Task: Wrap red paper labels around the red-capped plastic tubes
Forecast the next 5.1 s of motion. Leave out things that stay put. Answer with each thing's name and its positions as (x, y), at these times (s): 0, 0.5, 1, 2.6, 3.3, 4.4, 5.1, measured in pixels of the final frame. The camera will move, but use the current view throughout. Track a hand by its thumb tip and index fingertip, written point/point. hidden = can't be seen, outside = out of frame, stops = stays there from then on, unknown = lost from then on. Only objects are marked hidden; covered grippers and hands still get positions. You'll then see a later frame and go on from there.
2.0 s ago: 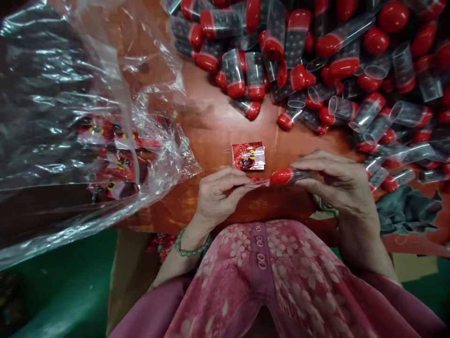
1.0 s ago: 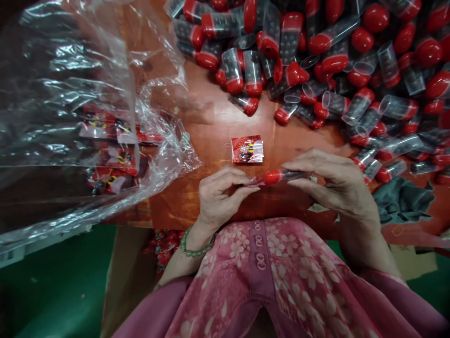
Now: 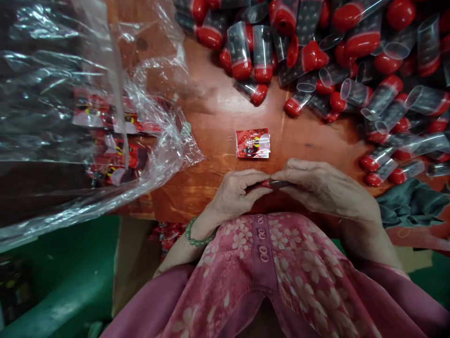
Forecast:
clear tube with red cap: (277, 184) (277, 180) (276, 180) (257, 165) (255, 163) (257, 150) (259, 153)
red printed label sleeve: (257, 186) (257, 182) (259, 179) (225, 155) (222, 141) (240, 132) (251, 146)
left hand: (271, 188)/(275, 184) (273, 188)/(275, 184) (271, 183)/(269, 184) (249, 161)/(248, 163) (250, 154)/(249, 143) (261, 146)/(265, 153) (260, 153)/(270, 151)
right hand: (281, 186)/(272, 188) (278, 187)/(277, 182) (275, 188)/(276, 183) (274, 173)/(264, 160) (257, 175)/(257, 162) (261, 162)/(261, 154) (263, 171)/(271, 159)

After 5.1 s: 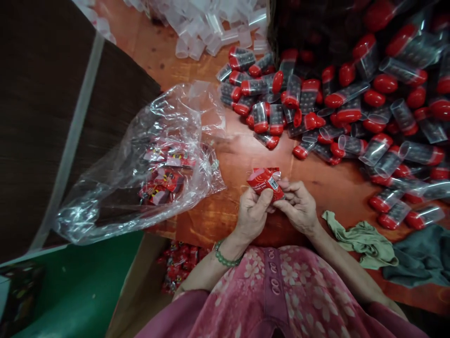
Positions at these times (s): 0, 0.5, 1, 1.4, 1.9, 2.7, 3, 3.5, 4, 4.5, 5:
clear tube with red cap: (272, 188) (233, 211) hidden hidden hidden hidden hidden hidden hidden hidden hidden
red printed label sleeve: (266, 182) (233, 211) hidden hidden hidden hidden hidden hidden hidden hidden hidden
clear tube with red cap: (304, 147) (304, 147) (304, 147) (304, 147) (305, 145) (308, 177) (303, 188) (293, 201) (284, 204) (281, 204) (273, 200)
red printed label sleeve: (269, 176) (269, 176) (269, 176) (269, 176) (268, 176) (269, 176) (267, 179) (269, 201) (268, 204) (269, 204) (265, 199)
left hand: (273, 190)/(281, 186) (238, 219)/(243, 207) (179, 252)/(180, 244) (265, 190)/(277, 178) (273, 183)/(275, 179) (277, 187)/(274, 186) (279, 198)/(274, 195) (277, 204)/(276, 205) (281, 210)/(281, 204) (280, 208)/(278, 205) (274, 208)/(271, 200)
right hand: (275, 203)/(282, 193) (268, 211)/(268, 199) (279, 188)/(271, 182) (277, 189)/(270, 186) (305, 139)/(299, 131) (317, 186)/(318, 174) (313, 194)/(311, 186) (308, 207)/(292, 203) (298, 207)/(288, 204) (293, 208)/(286, 203) (287, 205)/(284, 200)

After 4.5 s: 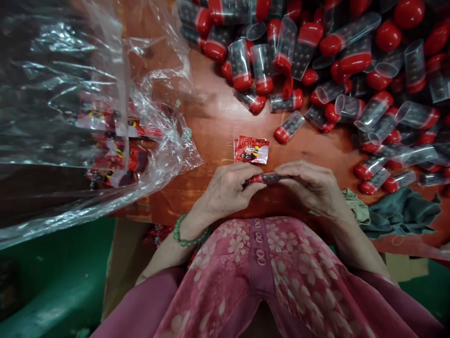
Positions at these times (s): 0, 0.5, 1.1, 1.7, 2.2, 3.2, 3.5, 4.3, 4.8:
clear tube with red cap: (267, 178) (259, 175) (263, 161) (264, 156) (256, 155) (263, 165) (265, 164) (170, 240) hidden
red printed label sleeve: (253, 179) (251, 173) (246, 132) (244, 116) hidden (268, 179) (261, 174) (163, 250) hidden
left hand: (266, 184)/(264, 180) (259, 183)/(255, 174) (242, 178)/(233, 140) (253, 151)/(254, 147) (256, 154)/(257, 148) (266, 167)/(281, 163) (271, 170)/(285, 166) (179, 247)/(188, 236) (236, 187)/(238, 169)
right hand: (281, 182)/(273, 177) (273, 180)/(270, 174) (271, 169)/(271, 157) (263, 167)/(265, 158) (261, 166)/(263, 159) (264, 182)/(270, 168) (267, 181)/(275, 171) (257, 182)/(257, 174) (262, 163)/(254, 158)

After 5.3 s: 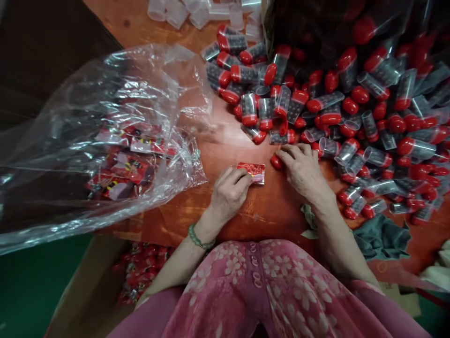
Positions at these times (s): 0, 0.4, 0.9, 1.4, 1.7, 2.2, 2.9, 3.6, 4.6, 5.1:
clear tube with red cap: (282, 158) (287, 165) (281, 190) (286, 193) (278, 196) (284, 200) (287, 208) (273, 217) (272, 200) (267, 200)
red printed label sleeve: (252, 174) (253, 179) (254, 185) (258, 194) (254, 196) (258, 200) (260, 210) (262, 216) (257, 192) (259, 193)
left hand: (252, 179)/(253, 180) (250, 176)/(252, 177) (256, 189)/(253, 188) (261, 198)/(256, 197) (261, 202)/(256, 200) (262, 202)/(253, 202) (262, 212)/(256, 211) (264, 218)/(258, 218) (265, 195)/(261, 191) (264, 196)/(259, 195)
right hand: (290, 163)/(277, 153) (282, 173)/(278, 163) (280, 196)/(272, 185) (284, 202)/(274, 191) (276, 203)/(268, 195) (285, 206)/(275, 199) (283, 215)/(279, 211) (275, 220)/(274, 223) (268, 197)/(264, 193) (265, 207)/(261, 191)

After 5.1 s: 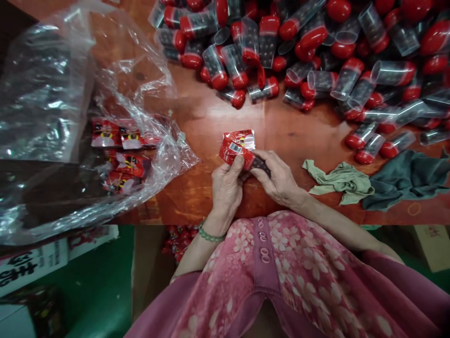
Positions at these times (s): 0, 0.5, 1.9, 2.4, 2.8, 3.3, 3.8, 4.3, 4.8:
clear tube with red cap: (255, 162) (271, 172) (265, 165) (266, 165) (270, 166) (266, 161) (268, 159) (258, 162) (258, 163)
red printed label sleeve: (235, 153) (249, 162) (242, 154) (241, 154) (248, 148) (250, 145) (248, 142) (237, 148) (235, 149)
left hand: (245, 155)/(247, 159) (268, 167)/(265, 165) (266, 160)/(270, 158) (263, 160)/(264, 152) (267, 161)/(271, 156) (264, 159)/(274, 158) (259, 159)/(256, 176) (252, 150)/(264, 148) (251, 153)/(254, 147)
right hand: (253, 169)/(248, 155) (270, 177)/(263, 161) (264, 174)/(262, 168) (262, 172)/(263, 164) (263, 171)/(264, 165) (263, 169)/(265, 165) (263, 163)/(265, 159) (260, 171)/(255, 158) (257, 172)/(253, 160)

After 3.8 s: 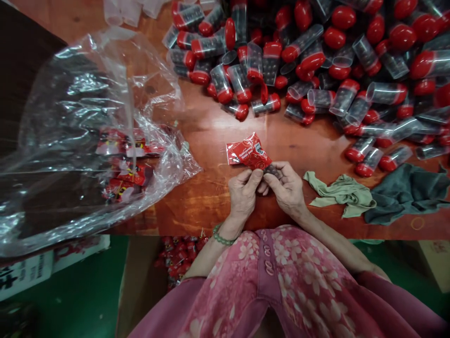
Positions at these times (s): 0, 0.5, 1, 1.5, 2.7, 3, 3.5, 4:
clear tube with red cap: (271, 170) (260, 173) (260, 174) (262, 172) (253, 169) stops
red printed label sleeve: (251, 153) (240, 159) (238, 160) (241, 161) (235, 159) stops
left hand: (261, 170)/(258, 186) (256, 161)/(267, 160) (254, 165)/(257, 158) (263, 169)/(266, 162) (247, 166)/(259, 157) (245, 162)/(254, 161) (250, 162)/(258, 156) (253, 162)/(260, 159)
right hand: (265, 174)/(267, 170) (262, 182)/(257, 169) (259, 182)/(255, 171) (262, 180)/(259, 171) (255, 178)/(259, 172) (257, 179)/(258, 169) (255, 179)/(258, 168) (253, 175)/(257, 166)

